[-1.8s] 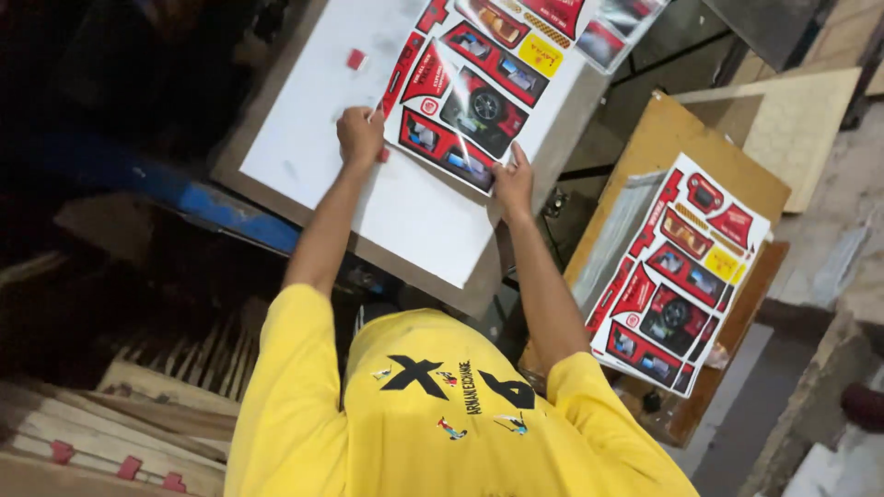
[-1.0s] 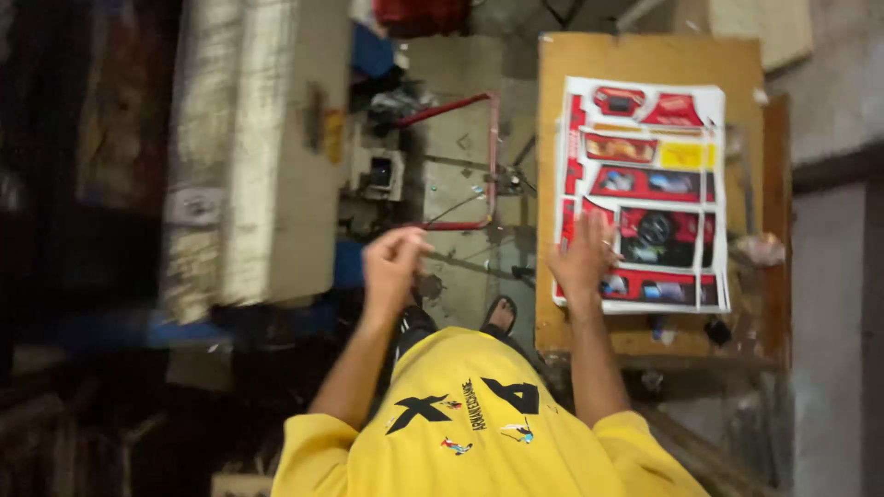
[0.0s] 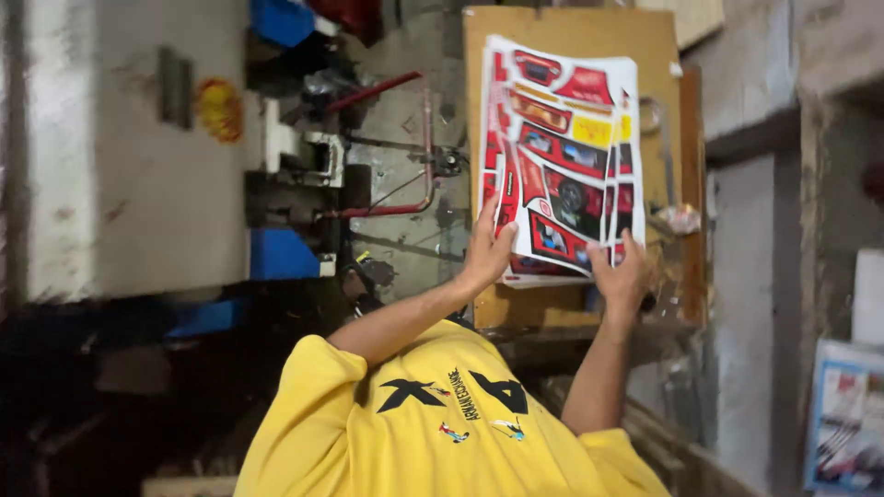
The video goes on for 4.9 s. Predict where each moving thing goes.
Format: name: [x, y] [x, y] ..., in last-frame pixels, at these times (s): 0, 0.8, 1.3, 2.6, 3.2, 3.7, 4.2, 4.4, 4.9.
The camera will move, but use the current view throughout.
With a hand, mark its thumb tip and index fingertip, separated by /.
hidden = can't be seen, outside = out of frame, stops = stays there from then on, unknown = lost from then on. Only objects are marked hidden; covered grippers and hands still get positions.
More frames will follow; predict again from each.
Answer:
red car sticker sheet: [559, 166] [163, 115] [19, 111] [19, 111] [19, 111] [19, 111] hidden hidden hidden
red car sticker sheet: hidden [579, 171] [579, 171] [482, 110] [207, 117] [65, 118] stops
left hand: [514, 223]/[502, 192] [130, 174]/[131, 185] [105, 216]/[111, 214] [427, 206]/[436, 190] [154, 188]/[164, 202] [118, 197]/[115, 196] [468, 275]/[470, 276] [509, 263]/[509, 255] [521, 235]/[523, 236]
right hand: [590, 247]/[625, 232] [255, 172]/[255, 145] [431, 221]/[443, 189] [529, 219]/[524, 215] [256, 190]/[257, 162] [332, 186]/[321, 168] [485, 236]/[502, 192] [506, 230]/[517, 193] [591, 222]/[617, 201]

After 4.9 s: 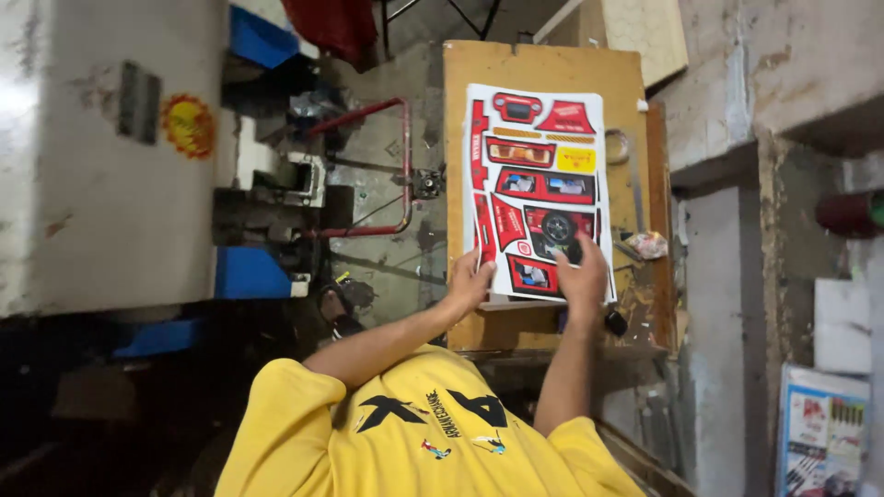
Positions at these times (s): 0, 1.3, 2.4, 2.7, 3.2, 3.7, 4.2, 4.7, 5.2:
red car sticker sheet: [539, 193] outside outside outside outside outside outside hidden hidden
red car sticker sheet: hidden [460, 200] [554, 193] [479, 163] [200, 121] [103, 158] hidden hidden hidden
red car sticker sheet: hidden hidden hidden [566, 198] [566, 198] [566, 198] [566, 198] [555, 198] [486, 144]
left hand: [492, 265]/[494, 266] [13, 222]/[16, 216] [504, 266]/[512, 279] [435, 230]/[441, 250] [154, 193]/[160, 203] [73, 229]/[57, 233] [383, 267]/[374, 245] [484, 274]/[486, 267] [396, 231]/[395, 207]
right hand: [558, 253]/[582, 233] [352, 210]/[344, 176] [565, 260]/[606, 239] [536, 256]/[537, 246] [270, 182]/[270, 154] [305, 216]/[289, 187] [464, 274]/[482, 237] [496, 262]/[502, 232] [506, 241]/[497, 230]

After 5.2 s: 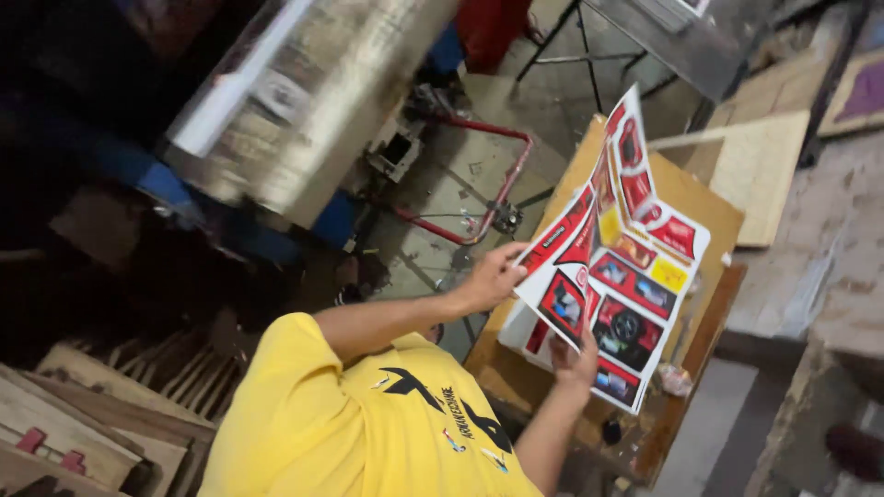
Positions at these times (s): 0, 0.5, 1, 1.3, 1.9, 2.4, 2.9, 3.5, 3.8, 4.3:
red car sticker sheet: [591, 221] [430, 85] [350, 62] hidden hidden hidden outside outside outside hidden
red car sticker sheet: [638, 297] [638, 297] [638, 297] [638, 297] [649, 299] [632, 259] [376, 41] outside stops
red car sticker sheet: hidden hidden hidden hidden hidden [636, 312] [636, 312] [636, 312] [636, 312] [626, 286]
left hand: [524, 269]/[531, 248] [309, 97]/[306, 105] [254, 96]/[247, 94] [445, 234]/[452, 232] [560, 330]/[563, 341] [559, 293]/[568, 287] [322, 97]/[319, 104] [243, 90]/[240, 88] [391, 176]/[392, 173] [569, 338]/[563, 347]
right hand: [586, 322]/[579, 306] [412, 149]/[432, 131] [483, 208]/[482, 192] [571, 321]/[596, 310] [594, 327]/[614, 312] [610, 351]/[614, 343] [430, 156]/[448, 138] [479, 215]/[487, 192] [550, 316]/[588, 301] [597, 319]/[612, 300]

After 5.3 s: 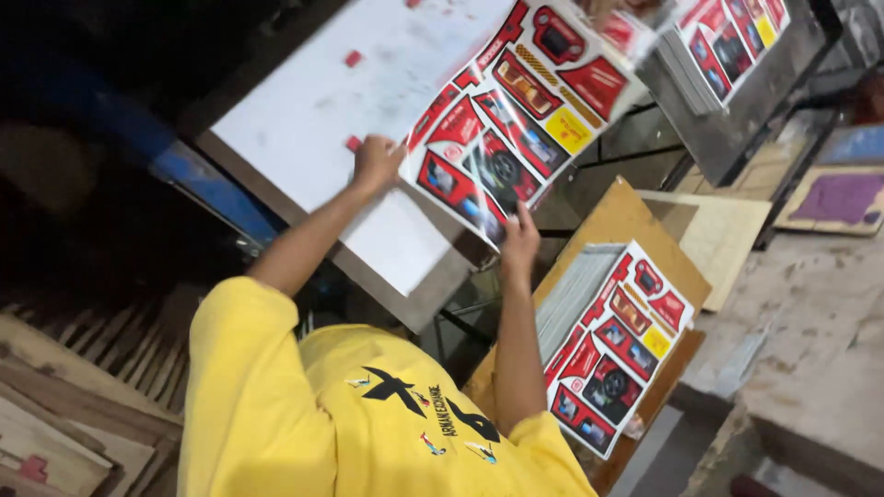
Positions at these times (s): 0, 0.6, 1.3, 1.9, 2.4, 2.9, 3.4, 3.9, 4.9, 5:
red car sticker sheet: [514, 121] [425, 89] hidden hidden [714, 48] stops
red car sticker sheet: [619, 348] [619, 348] [619, 348] [622, 337] [622, 352] [623, 358] [624, 353] [618, 330] [498, 139] [481, 130]
left hand: [406, 146]/[397, 153] [319, 93]/[307, 86] [568, 420]/[566, 408] [535, 379]/[538, 359] [549, 382]/[549, 377] [551, 393]/[553, 389] [542, 356]/[543, 368] [537, 344]/[537, 345] [402, 167]/[400, 174] [378, 138]/[374, 140]
right hand: [507, 219]/[519, 200] [499, 242]/[509, 224] [569, 386]/[587, 372] [574, 387]/[605, 365] [580, 423]/[598, 383] [608, 399]/[608, 406] [582, 429]/[605, 409] [617, 449]/[635, 431] [499, 237]/[516, 217] [464, 209]/[487, 188]

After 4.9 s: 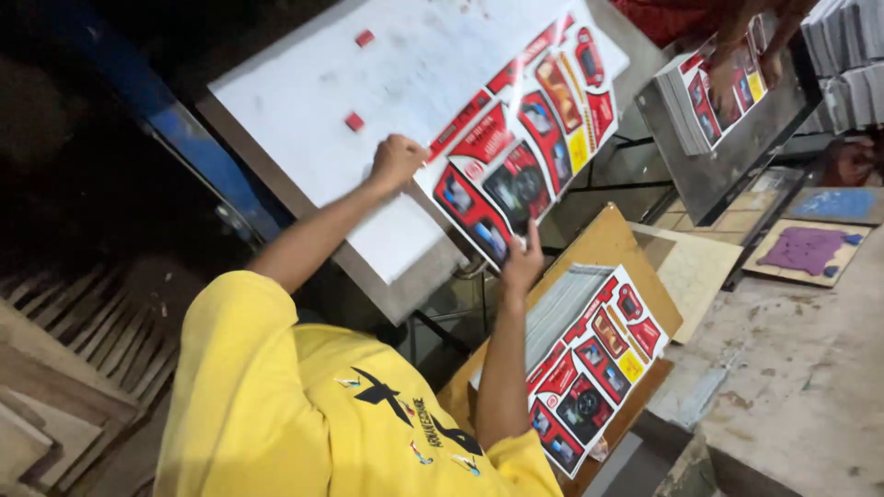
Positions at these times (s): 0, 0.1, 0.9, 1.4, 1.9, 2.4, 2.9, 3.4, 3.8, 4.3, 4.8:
red car sticker sheet: [518, 138] [498, 123] [708, 98] [708, 98] [708, 98] [708, 98] [708, 98] [708, 98] hidden hidden hidden
red car sticker sheet: [597, 370] [597, 370] [597, 370] [596, 342] [620, 363] [522, 171] [431, 108] [425, 65] stops
left hand: [424, 151]/[419, 158] [402, 118]/[396, 120] [467, 217]/[470, 220] [562, 399]/[559, 397] [603, 404]/[599, 404] [432, 198]/[428, 211] [346, 101]/[334, 97] [463, 253]/[466, 257] [535, 422]/[542, 417] [491, 379]/[491, 376] [519, 395]/[522, 396]
right hand: [512, 237]/[532, 219] [479, 204]/[505, 186] [545, 374]/[583, 367] [578, 384]/[594, 375] [600, 454]/[615, 455] [525, 285]/[527, 263] [435, 195]/[450, 175] [545, 371]/[581, 369] [555, 403]/[574, 385] [501, 372]/[505, 345] [551, 382]/[567, 365]

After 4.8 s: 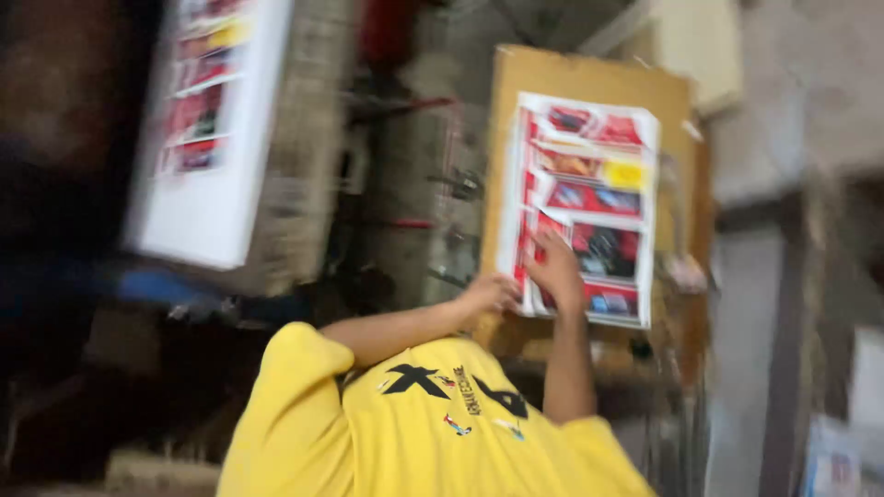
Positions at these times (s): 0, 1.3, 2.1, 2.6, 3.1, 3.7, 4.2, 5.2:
red car sticker sheet: [583, 210] [606, 206] [543, 148] outside hidden hidden hidden outside
red car sticker sheet: hidden hidden [588, 185] [588, 185] [588, 185] [588, 185] [588, 185] [354, 79]
left hand: [504, 287]/[509, 286] [526, 239]/[529, 236] [510, 201]/[518, 181] [206, 70]/[210, 94] unknown
right hand: [515, 253]/[522, 227] [641, 290]/[625, 268] [545, 252]/[535, 242] [331, 77]/[336, 53] [295, 93]/[289, 55] [509, 249]/[525, 220] [508, 239]/[523, 209] [321, 131]/[326, 103]

